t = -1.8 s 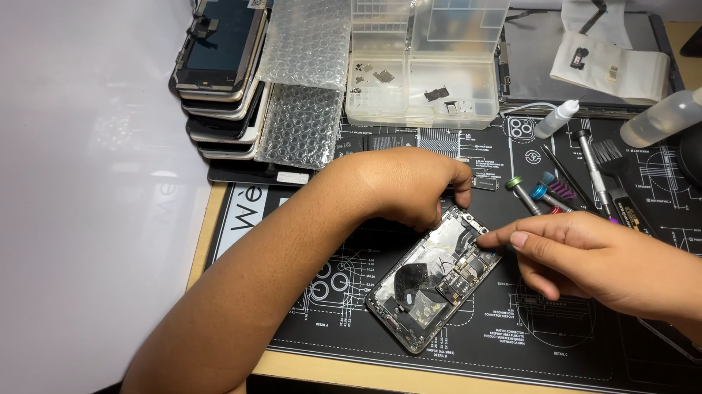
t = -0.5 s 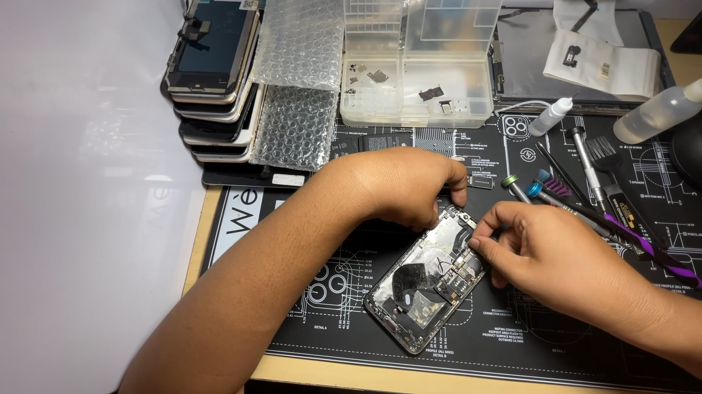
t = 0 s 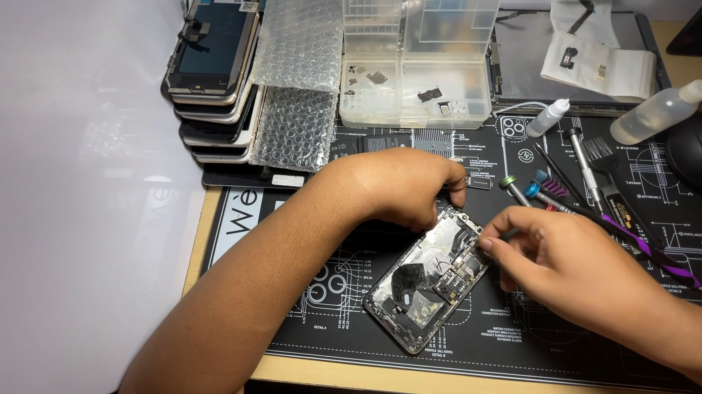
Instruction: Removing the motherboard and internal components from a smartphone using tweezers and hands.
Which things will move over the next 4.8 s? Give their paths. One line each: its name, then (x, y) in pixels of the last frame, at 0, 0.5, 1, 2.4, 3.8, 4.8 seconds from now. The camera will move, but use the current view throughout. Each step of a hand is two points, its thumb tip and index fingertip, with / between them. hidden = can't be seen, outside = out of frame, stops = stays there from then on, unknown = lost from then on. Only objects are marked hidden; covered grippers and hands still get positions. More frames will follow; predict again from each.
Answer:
opened smartphone chassis: (431, 281) (424, 282) (425, 283) (480, 295) (476, 300) (479, 302)
left hand: (420, 215)/(455, 208) (413, 203)/(441, 210) (411, 204)/(441, 208) (417, 259)/(402, 249) stops
right hand: (485, 248)/(487, 261) (461, 341)/(511, 315) (413, 356)/(434, 337) (464, 253)/(456, 245) (457, 240)/(463, 241) (468, 258)/(477, 261)

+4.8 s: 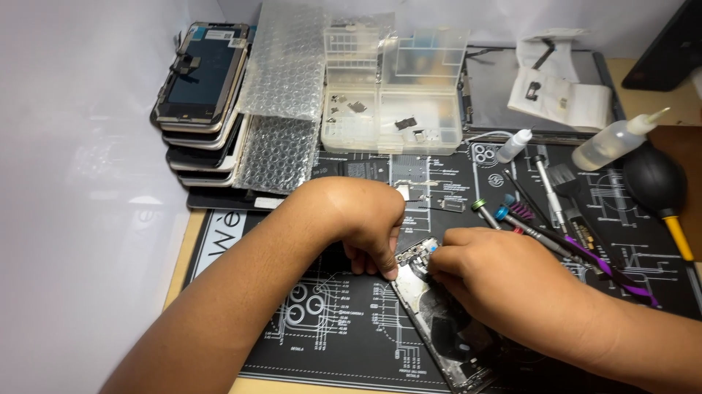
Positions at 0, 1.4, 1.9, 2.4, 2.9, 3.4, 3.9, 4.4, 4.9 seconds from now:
right hand: (441, 280)/(450, 283) (435, 275)/(447, 278) (430, 268)/(447, 273) (441, 272)/(462, 273) (436, 272)/(448, 269) (433, 282)/(452, 278) (436, 289)/(441, 282) (446, 287)/(451, 285) (442, 285)/(457, 287)

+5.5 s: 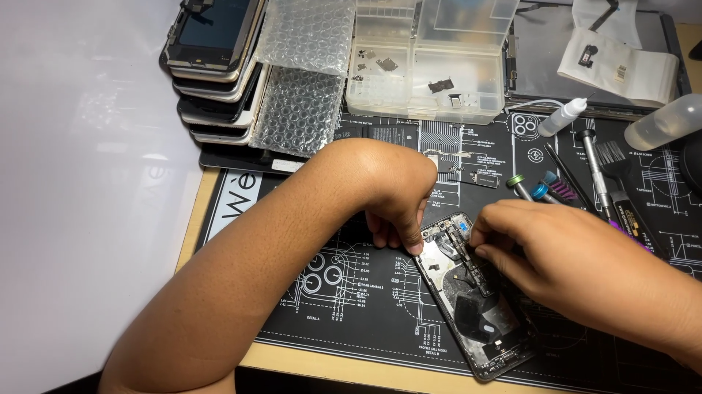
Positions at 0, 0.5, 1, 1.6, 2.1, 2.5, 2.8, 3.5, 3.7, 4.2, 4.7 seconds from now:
right hand: (481, 255)/(484, 253) (477, 256)/(478, 256) (470, 254)/(477, 253) (476, 249)/(474, 252) (470, 249)/(473, 253) (469, 249)/(474, 254) (469, 249)/(475, 254) (475, 252)/(470, 253) (477, 254)/(474, 257) (479, 258)/(480, 254) (473, 256)/(470, 260)

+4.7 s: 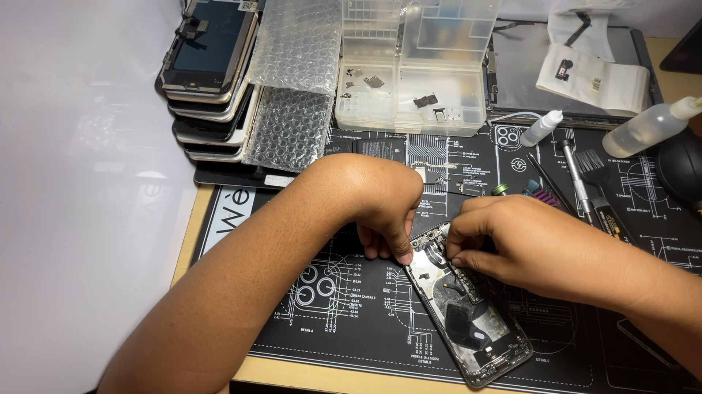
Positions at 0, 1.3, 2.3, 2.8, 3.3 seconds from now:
right hand: (461, 264)/(459, 267) (464, 260)/(464, 262) (462, 260)/(476, 265) (476, 254)/(479, 256) (473, 252)/(464, 264)

